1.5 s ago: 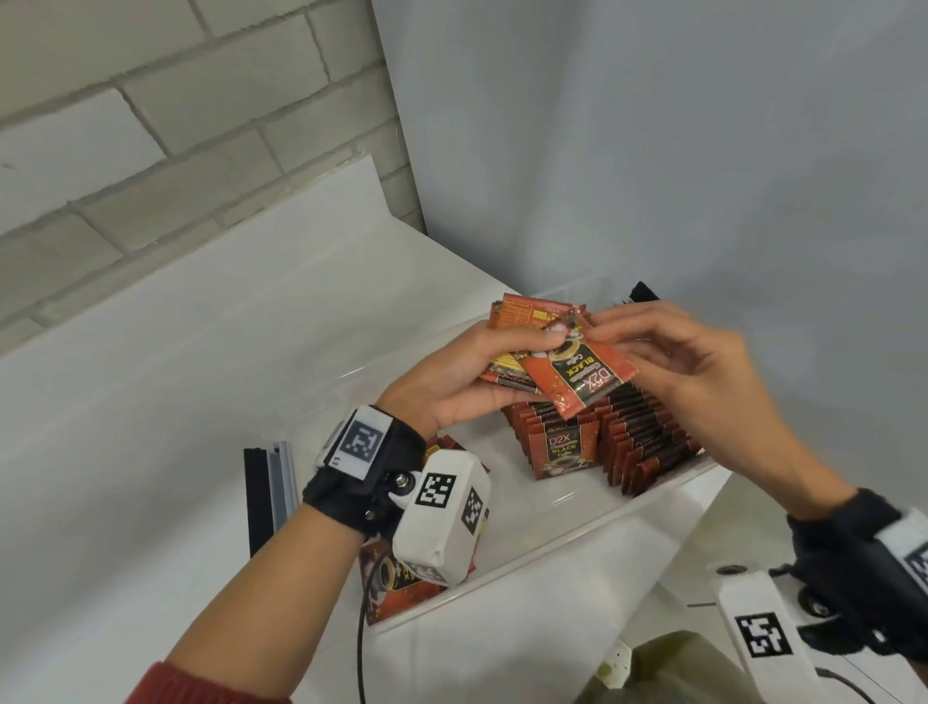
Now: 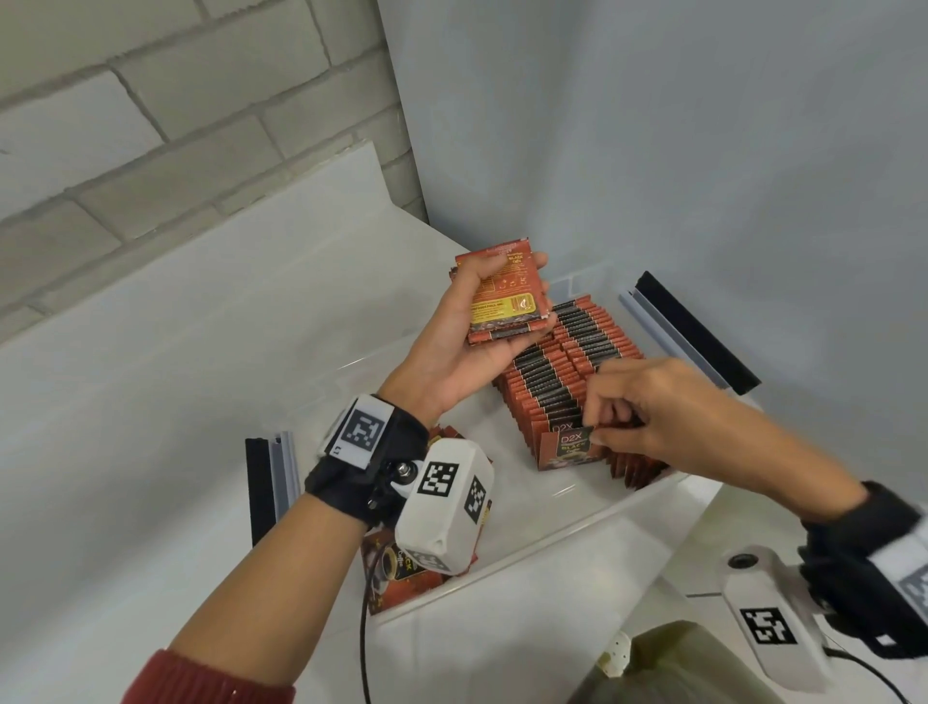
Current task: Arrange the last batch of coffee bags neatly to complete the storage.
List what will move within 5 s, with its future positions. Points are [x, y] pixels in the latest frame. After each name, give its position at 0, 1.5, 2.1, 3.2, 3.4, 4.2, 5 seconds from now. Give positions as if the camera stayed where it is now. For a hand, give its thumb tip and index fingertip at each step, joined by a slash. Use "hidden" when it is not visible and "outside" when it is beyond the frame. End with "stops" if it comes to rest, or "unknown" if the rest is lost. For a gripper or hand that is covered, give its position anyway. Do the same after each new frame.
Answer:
small stack of red coffee sachets: [503, 292] [525, 324] [497, 286] [501, 296] [502, 298] [521, 318] [519, 307]
red coffee sachet: hidden [581, 360] [576, 304] [573, 453] stops
red coffee sachet: hidden hidden hidden [505, 304] [506, 305] [575, 278] [566, 322]
left hand: [507, 258]/[541, 261] [571, 324]/[587, 314] [548, 291]/[561, 272] [506, 261]/[535, 258] [509, 268]/[538, 258] [553, 284]/[568, 278] [575, 352]/[586, 318]
right hand: [589, 442]/[589, 438] [607, 337]/[589, 320] [587, 350]/[594, 350] [592, 446]/[595, 442] [594, 445]/[592, 437] [593, 305]/[599, 309] [600, 281]/[593, 303]

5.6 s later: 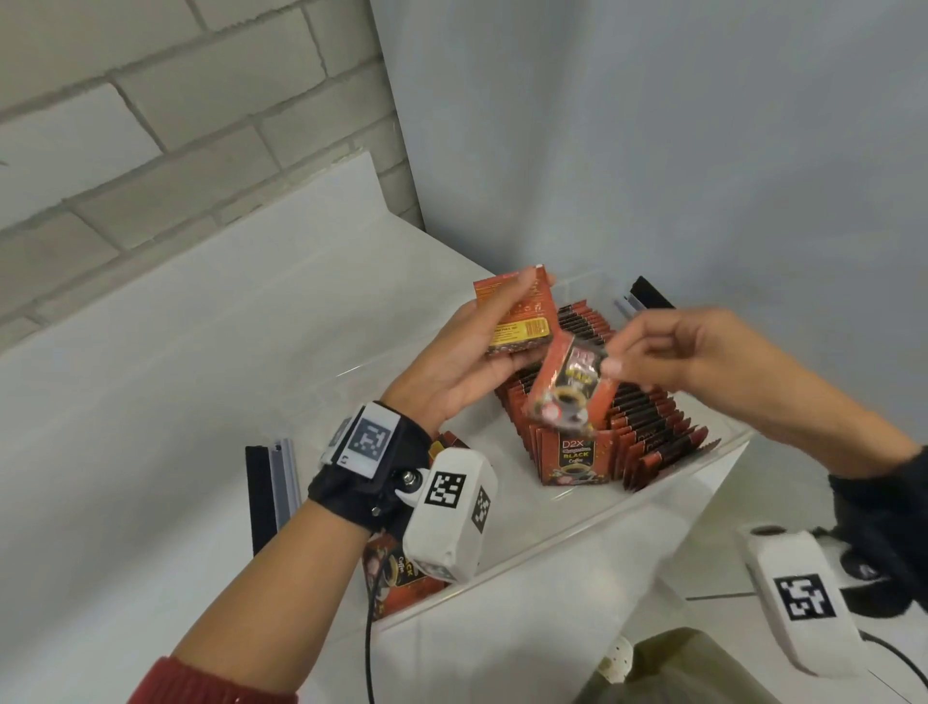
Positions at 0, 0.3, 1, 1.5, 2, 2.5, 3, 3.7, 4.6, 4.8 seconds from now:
small stack of red coffee sachets: [518, 309] [518, 310] [521, 310] [543, 329] [575, 360] [570, 291] [577, 421] [585, 473] hidden hidden
red coffee sachet: [573, 385] [573, 453] [581, 464] [581, 466] [581, 466] [581, 466] [581, 466] hidden hidden hidden
bunch of red coffee sachets: [396, 579] [396, 579] [396, 579] [396, 579] [396, 579] [396, 579] [396, 579] [396, 579] [416, 510] [409, 532]
left hand: [534, 274]/[558, 285] [535, 285]/[543, 292] [544, 300]/[547, 298] [569, 325]/[583, 313] [575, 319]/[577, 344] [542, 304]/[530, 307] [475, 265]/[493, 307] [549, 388]/[569, 460] [403, 495]/[428, 486] [404, 546]/[422, 505]
right hand: [604, 369]/[605, 367] [584, 443]/[591, 440] [586, 449]/[586, 439] [569, 361]/[568, 344] [590, 349]/[582, 336] [625, 308]/[602, 309] [613, 421]/[617, 418] [597, 448]/[620, 444] [438, 543]/[421, 445] [442, 569]/[419, 458]

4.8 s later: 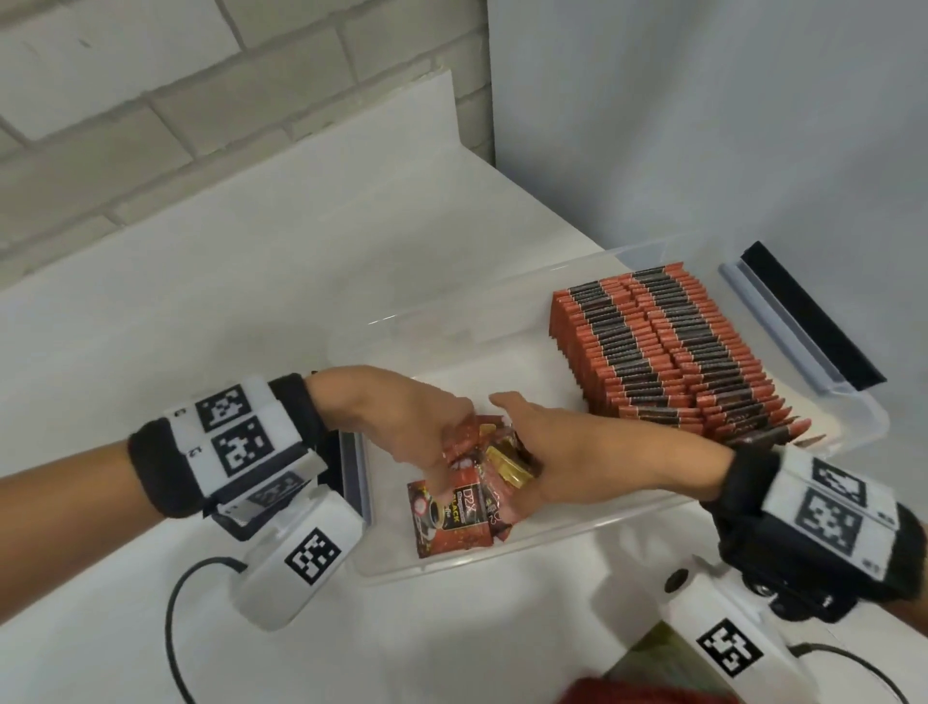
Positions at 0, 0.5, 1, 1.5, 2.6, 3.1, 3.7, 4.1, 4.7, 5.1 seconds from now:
bunch of red coffee sachets: [471, 479] [477, 441] [610, 354] [660, 310] [671, 275] [693, 267] [693, 264] [683, 281] [698, 253] [686, 268]
left hand: [461, 491]/[479, 454] [460, 445]/[469, 436] [608, 362]/[621, 343] [666, 280]/[688, 292] [621, 242]/[648, 238] [652, 246]/[679, 243] [663, 259]/[673, 240] [690, 279]/[693, 217] [714, 324]/[718, 226] [730, 213]/[733, 269]
right hand: [497, 520]/[479, 407] [494, 448]/[498, 455] [615, 358]/[620, 308] [661, 307]/[676, 225] [690, 294]/[685, 259] [714, 278]/[695, 270] [711, 285]/[693, 272] [702, 295]/[678, 280] [699, 266]/[623, 300] [737, 257]/[728, 282]

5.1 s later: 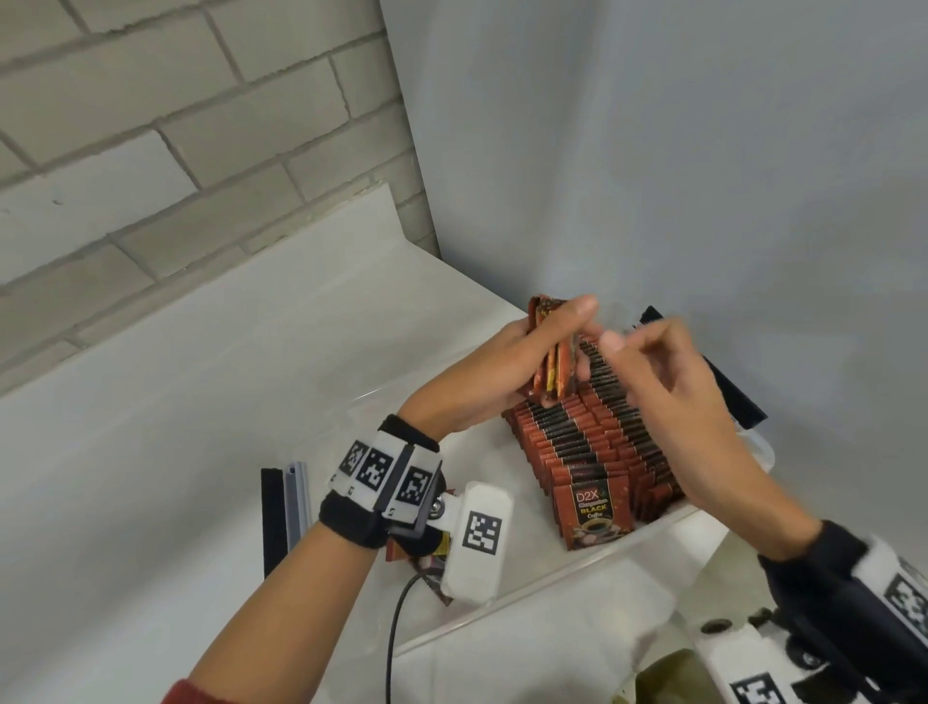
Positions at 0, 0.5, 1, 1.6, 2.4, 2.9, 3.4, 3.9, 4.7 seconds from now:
bunch of red coffee sachets: [552, 350] [576, 398] [587, 383] [544, 343] [526, 334] [517, 315] [522, 320] [529, 326] [549, 365]
red coffee sachet: hidden hidden hidden [587, 345] [593, 336] [592, 476] [595, 511] [598, 520] [601, 519]
left hand: [595, 297]/[616, 337] [624, 410]/[637, 399] [620, 386]/[642, 390] [581, 347]/[601, 324] [569, 370]/[584, 325] [543, 317]/[555, 286] [543, 319]/[559, 293] [547, 326]/[568, 296] [537, 289]/[604, 345]
right hand: [600, 334]/[608, 351] [530, 459]/[528, 346] [543, 433]/[561, 307] [612, 357]/[627, 332] [645, 347]/[621, 340] [615, 470]/[609, 467] [596, 492]/[596, 479] [596, 507]/[605, 500] [618, 365]/[625, 348]

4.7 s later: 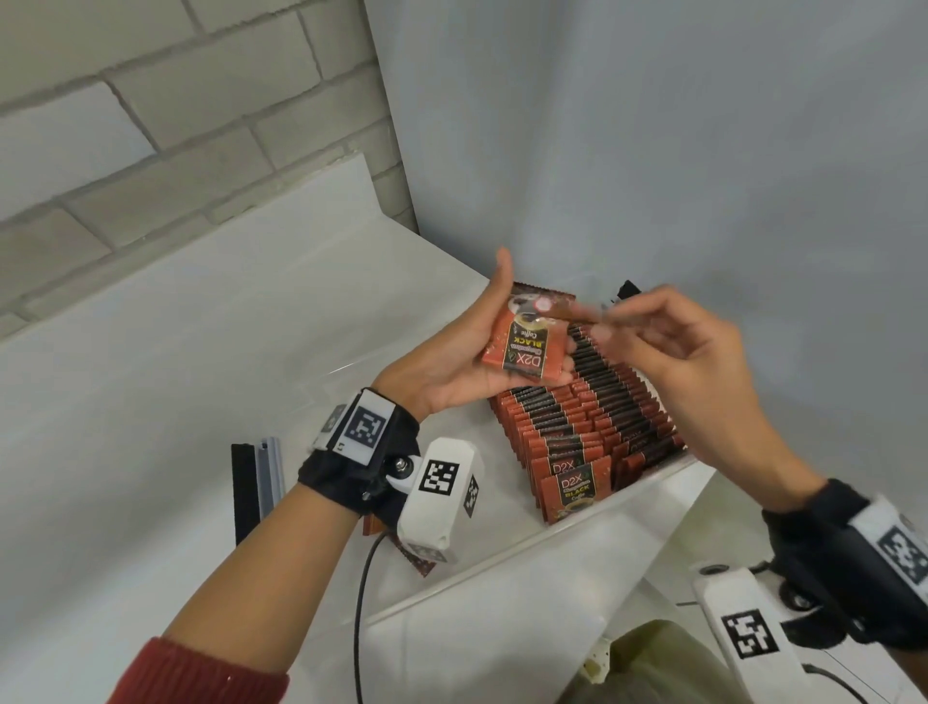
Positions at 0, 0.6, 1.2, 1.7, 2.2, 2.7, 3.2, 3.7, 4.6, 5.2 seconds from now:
bunch of red coffee sachets: [528, 337] [508, 294] [493, 293] [503, 296] [504, 298] [508, 296] [507, 291] [532, 335] [511, 305] [510, 304]
red coffee sachet: [574, 312] [568, 324] [570, 325] [574, 478] [577, 487] [578, 492] [581, 493] [581, 493] [581, 493] hidden
red coffee sachet: hidden hidden hidden hidden hidden hidden [553, 302] [592, 352] [619, 428] [580, 499]
left hand: [516, 259]/[582, 317] [548, 305]/[563, 284] [518, 260]/[539, 267] [514, 273]/[535, 272] [519, 286]/[535, 276] [527, 287]/[538, 278] [566, 299]/[569, 284] [580, 354]/[595, 340] [531, 273]/[553, 279] [525, 278]/[549, 279]
right hand: [595, 336]/[603, 318] [612, 312]/[594, 309] [604, 341]/[596, 336] [572, 456]/[558, 453] [575, 475]/[575, 464] [575, 482]/[571, 477] [577, 334]/[594, 306] [608, 305]/[576, 285] [646, 406]/[623, 400] [591, 486]/[580, 488]

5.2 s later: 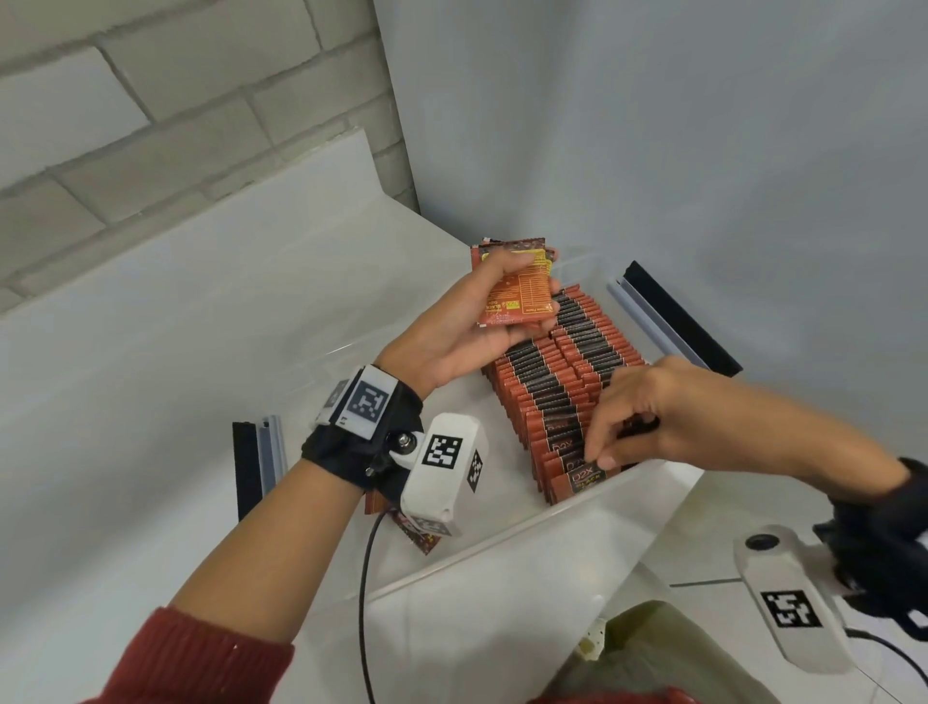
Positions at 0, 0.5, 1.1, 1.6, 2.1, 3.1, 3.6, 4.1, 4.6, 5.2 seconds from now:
bunch of red coffee sachets: [515, 283] [522, 286] [513, 279] [518, 291] [519, 269] [517, 281] [525, 287] [538, 291] [555, 300] [561, 302]
red coffee sachet: hidden hidden [561, 291] [563, 295] [580, 287] [599, 280] [587, 477] stops
left hand: [530, 256]/[555, 259] [533, 272]/[551, 266] [562, 294]/[581, 285] [549, 256]/[568, 276] [560, 306]/[562, 272] [532, 253]/[547, 265] [533, 267]/[544, 270] [545, 284]/[558, 271] [561, 299]/[572, 281] [560, 281]/[580, 283]
right hand: [594, 467]/[583, 468] [590, 437]/[579, 435] [585, 320]/[583, 314] [596, 324]/[595, 302] [591, 321]/[606, 281] [648, 287]/[643, 277] [601, 457]/[588, 461] [584, 416]/[573, 416] [577, 295]/[576, 281] [599, 281]/[583, 286]

